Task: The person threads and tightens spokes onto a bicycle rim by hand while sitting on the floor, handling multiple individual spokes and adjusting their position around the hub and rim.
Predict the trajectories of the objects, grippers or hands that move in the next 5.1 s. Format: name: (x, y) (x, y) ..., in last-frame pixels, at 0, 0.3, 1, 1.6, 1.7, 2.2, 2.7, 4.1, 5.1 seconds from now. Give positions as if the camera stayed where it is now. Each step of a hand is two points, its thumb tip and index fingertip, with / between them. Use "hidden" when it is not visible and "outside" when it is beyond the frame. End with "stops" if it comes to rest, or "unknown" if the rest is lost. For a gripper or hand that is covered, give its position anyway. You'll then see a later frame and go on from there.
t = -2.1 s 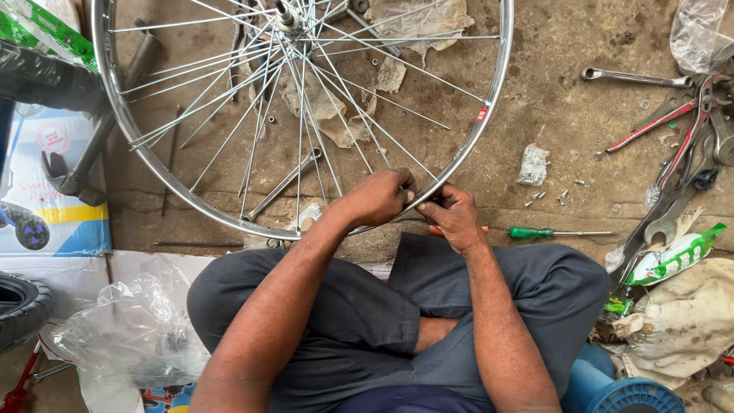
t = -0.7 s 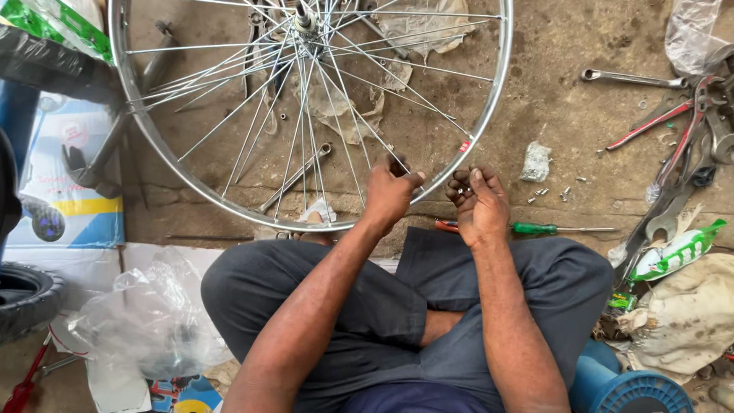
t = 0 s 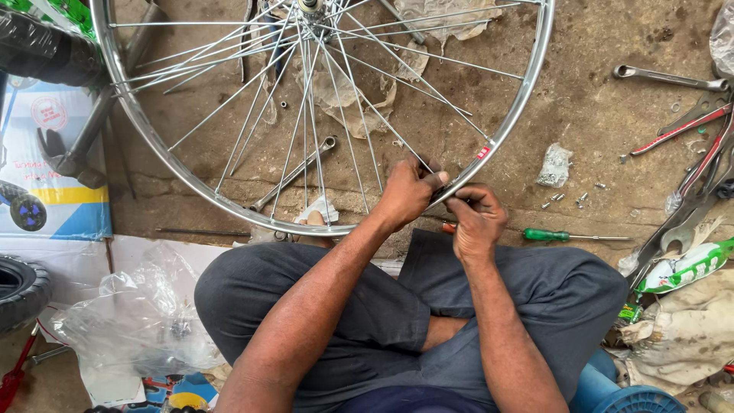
silver spoked bicycle wheel: (318, 23) (313, 24) (321, 24) (326, 13) (324, 16) (322, 13) (321, 13) (323, 10) (330, 15)
left hand: (445, 173)/(435, 173) (438, 172)/(428, 174) (440, 175)/(430, 176) (444, 177)/(438, 177) (443, 170)/(431, 172) (446, 167)/(432, 173) (444, 165)/(430, 173) (447, 155)/(425, 180) (460, 180)/(439, 173)
right hand: (452, 199)/(459, 193) (440, 200)/(448, 199) (446, 196)/(454, 197) (442, 184)/(447, 182) (437, 186)/(445, 175) (449, 185)/(449, 179) (448, 184)/(450, 181) (450, 182)/(450, 179) (597, 152)/(600, 151)

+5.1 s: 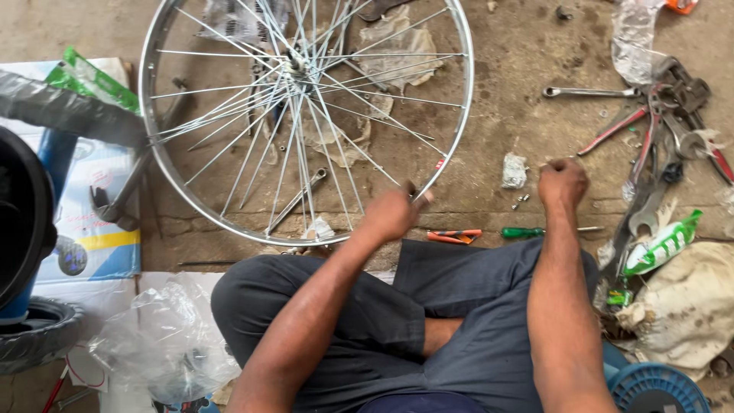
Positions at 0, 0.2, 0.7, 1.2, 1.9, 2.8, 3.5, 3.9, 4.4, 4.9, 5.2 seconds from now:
silver spoked bicycle wheel: (303, 78) (306, 74) (308, 81) (310, 80) (439, 46) (388, 103) (370, 110) (373, 107) stops
left hand: (427, 198)/(410, 195) (420, 199)/(414, 199) (429, 214)/(420, 197) (440, 265)/(437, 256) (396, 171)/(378, 127) (382, 132)/(379, 101) (362, 155)/(352, 143) (358, 161)/(357, 159) (362, 155)/(359, 154) (373, 155)/(355, 155) (369, 161)/(353, 152)
right hand: (546, 166)/(548, 165) (472, 183)/(472, 176) (344, 112)/(343, 78) (329, 90)/(313, 65) outside (424, 56)/(412, 35) (412, 201)/(406, 183) (482, 164)/(490, 149) (391, 137)/(382, 133) (402, 211)/(400, 214) (388, 140)/(387, 129)

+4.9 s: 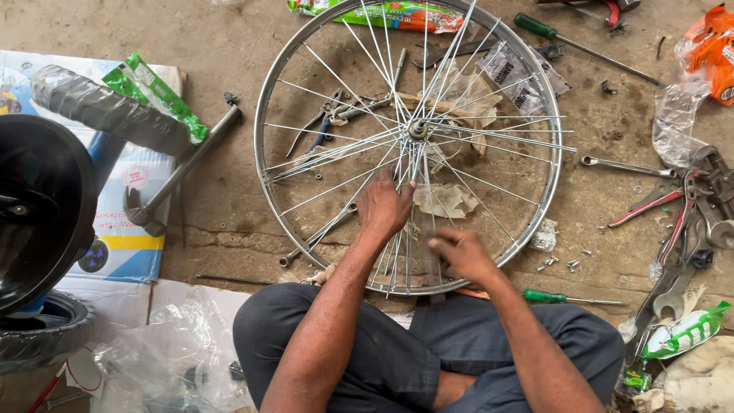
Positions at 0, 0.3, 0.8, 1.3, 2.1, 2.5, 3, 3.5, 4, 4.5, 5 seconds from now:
silver spoked bicycle wheel: (414, 134) (413, 134) (417, 136) (411, 136) (413, 136) (412, 132) (408, 137) (412, 115) (403, 115) (393, 113) (395, 116)
left hand: (411, 184)/(391, 182) (405, 189)/(389, 178) (419, 196)/(412, 193) (388, 194)/(384, 183) (407, 201)/(404, 203) (430, 208)/(419, 198) (435, 224)/(421, 226) (432, 246)/(416, 252) (427, 254)/(413, 250) (429, 252)/(414, 253) (457, 246)/(435, 232)
right hand: (429, 243)/(426, 246) (424, 171)/(425, 161) (438, 205)/(440, 210) (478, 209)/(431, 225) (431, 235)/(431, 227) (467, 230)/(450, 231) (450, 251)/(451, 241) (451, 246)/(452, 241) (459, 237)/(461, 236) (452, 233)/(453, 227) (471, 222)/(472, 217)

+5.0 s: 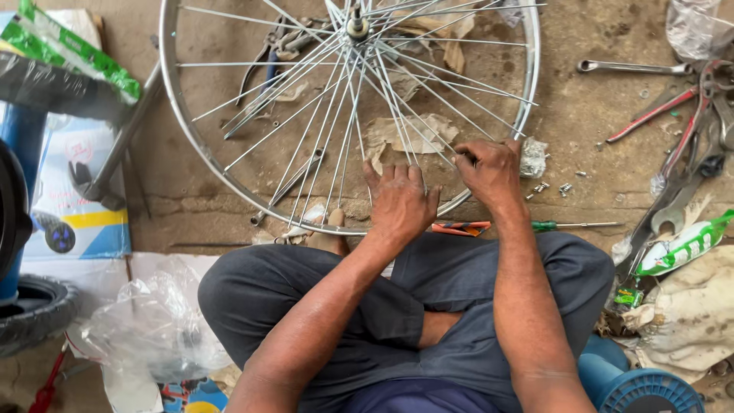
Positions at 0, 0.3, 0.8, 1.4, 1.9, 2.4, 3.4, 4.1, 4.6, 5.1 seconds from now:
left hand: (439, 189)/(414, 174) (450, 192)/(423, 179) (453, 192)/(424, 178) (403, 179)/(387, 173) (418, 182)/(405, 180) (346, 112)/(324, 90) (320, 128)/(317, 124) (398, 161)/(378, 158) (400, 163)/(391, 160) (378, 183)/(370, 180)
right hand: (456, 159)/(457, 152) (452, 154)/(457, 152) (456, 149)/(460, 148) (431, 190)/(436, 181) (428, 172)/(430, 168) (422, 180)/(429, 178) (408, 186)/(407, 169) (409, 179)/(399, 178) (416, 191)/(416, 178) (412, 198)/(409, 185)

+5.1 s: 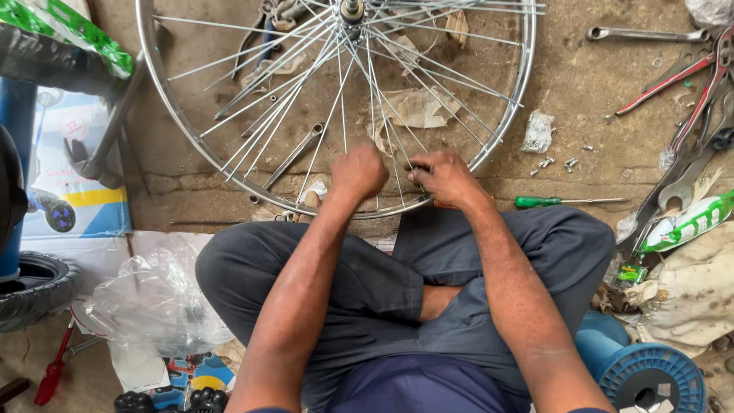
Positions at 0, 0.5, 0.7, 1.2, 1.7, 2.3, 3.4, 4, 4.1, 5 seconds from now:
silver spoked bicycle wheel: (347, 21) (343, 26) (340, 26) (338, 29) (338, 27) (334, 26) (333, 25) (330, 26) (331, 26) (336, 25)
left hand: (375, 162)/(368, 160) (399, 191)/(389, 188) (422, 186)/(409, 180) (426, 185)/(415, 176) (427, 184)/(413, 175) (428, 181)/(414, 174) (425, 180)/(413, 177) (423, 181)/(412, 181) (423, 180)/(411, 179) (420, 178)/(409, 171)
right hand: (409, 176)/(406, 164) (430, 159)/(430, 146) (452, 143)/(458, 133) (534, 182)/(551, 162) (517, 168)/(535, 163) (571, 144)/(576, 145) (428, 209)/(431, 205) (422, 206)/(429, 206) (423, 207)/(430, 205) (426, 203)/(432, 198)

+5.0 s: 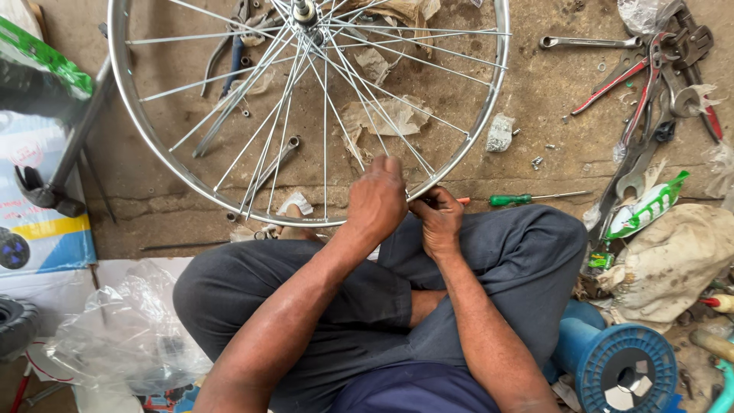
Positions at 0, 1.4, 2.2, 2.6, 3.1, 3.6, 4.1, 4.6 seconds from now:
left hand: (404, 176)/(393, 170) (418, 184)/(406, 188) (411, 166)/(406, 171) (416, 186)/(405, 186) (358, 184)/(353, 192) (358, 192)/(355, 198) (378, 191)/(381, 190) (412, 175)/(407, 184)
right hand: (411, 200)/(417, 195) (419, 199)/(422, 196) (420, 202)/(421, 197) (419, 204)/(420, 198) (463, 177)/(461, 170) (449, 181)/(443, 179) (410, 211)/(406, 204) (412, 197)/(421, 194)

